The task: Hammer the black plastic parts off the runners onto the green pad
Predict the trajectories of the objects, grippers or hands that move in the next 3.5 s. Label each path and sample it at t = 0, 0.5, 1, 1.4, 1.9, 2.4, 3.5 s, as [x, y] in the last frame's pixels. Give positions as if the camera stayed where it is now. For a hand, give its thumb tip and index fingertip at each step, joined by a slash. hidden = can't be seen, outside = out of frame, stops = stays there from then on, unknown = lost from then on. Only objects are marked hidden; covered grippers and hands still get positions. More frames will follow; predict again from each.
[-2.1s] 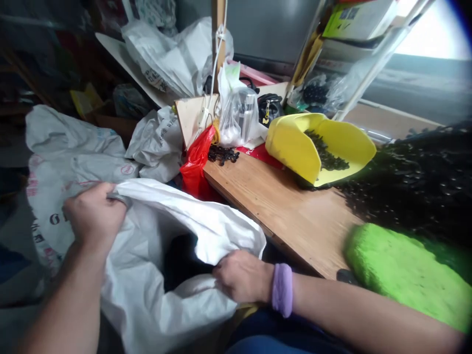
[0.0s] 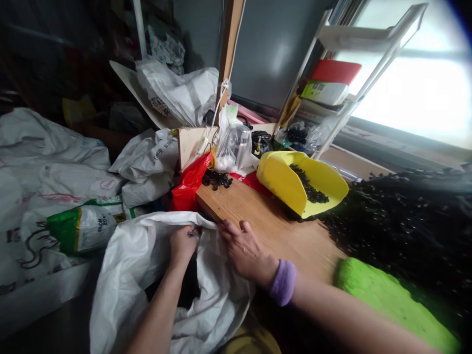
metal spring clip: [194, 232] [202, 241] [209, 237] [208, 226] [206, 219] hidden [204, 219]
left hand: [198, 232]/[195, 238] [205, 233]/[207, 242] [204, 233]/[208, 239] [204, 222]/[205, 227] [203, 218]/[204, 218] unknown

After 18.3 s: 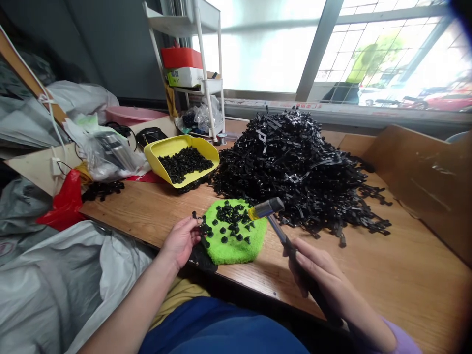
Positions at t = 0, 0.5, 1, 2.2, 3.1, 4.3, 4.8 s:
small hammer with black handle: [291, 251] [263, 238] [258, 241] [253, 233] [278, 249] [275, 235] [276, 245]
black plastic runner with parts: [202, 228] [201, 228] [202, 229] [200, 228] [215, 249] [221, 245] [223, 247]
left hand: [202, 221]/[199, 220] [203, 221]/[200, 220] [203, 221]/[200, 221] [205, 221]/[200, 221] [220, 238]/[218, 239] [226, 236]/[221, 237] [227, 235]/[222, 237]
right hand: [296, 252]/[286, 259] [265, 240]/[272, 256] [261, 243]/[268, 257] [254, 243]/[257, 251] [285, 253]/[276, 260] [285, 243]/[287, 254] [283, 249]/[282, 260]

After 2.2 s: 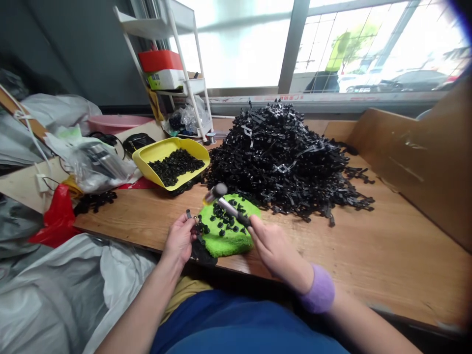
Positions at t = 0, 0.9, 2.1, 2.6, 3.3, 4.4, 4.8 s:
small hammer with black handle: [247, 222] [270, 233] [266, 221] [268, 231] [263, 232] [269, 229] [248, 221]
black plastic runner with parts: [197, 225] [213, 242] [218, 238] [220, 239] [220, 242] [206, 235] [203, 234]
left hand: [201, 218]/[196, 218] [216, 231]/[214, 232] [222, 229]/[218, 231] [222, 228]/[219, 231] [225, 231]/[221, 231] [214, 219]/[214, 225] [213, 219]/[213, 227]
right hand: [248, 231]/[251, 238] [276, 236]/[270, 244] [275, 227]/[278, 237] [275, 233]/[275, 243] [270, 234]/[273, 240] [275, 230]/[273, 239] [253, 221]/[257, 227]

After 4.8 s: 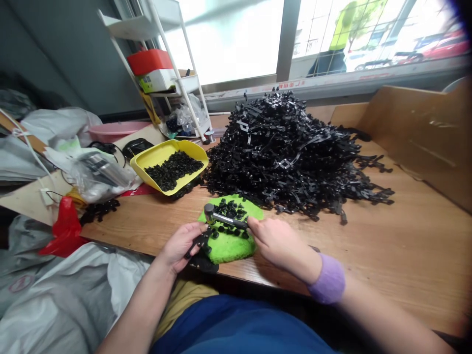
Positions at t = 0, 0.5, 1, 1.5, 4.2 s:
small hammer with black handle: [247, 226] [242, 210] [250, 213] [255, 214] [338, 248]
black plastic runner with parts: [201, 243] [199, 242] [198, 235] [204, 218] [195, 185]
left hand: [210, 226]/[211, 234] [209, 227]/[209, 234] [200, 225]/[201, 227] [206, 219]/[204, 215] [212, 181]/[210, 181]
right hand: [252, 227]/[257, 233] [247, 219]/[251, 226] [252, 216]/[257, 226] [256, 216]/[262, 227] [341, 243]/[333, 252]

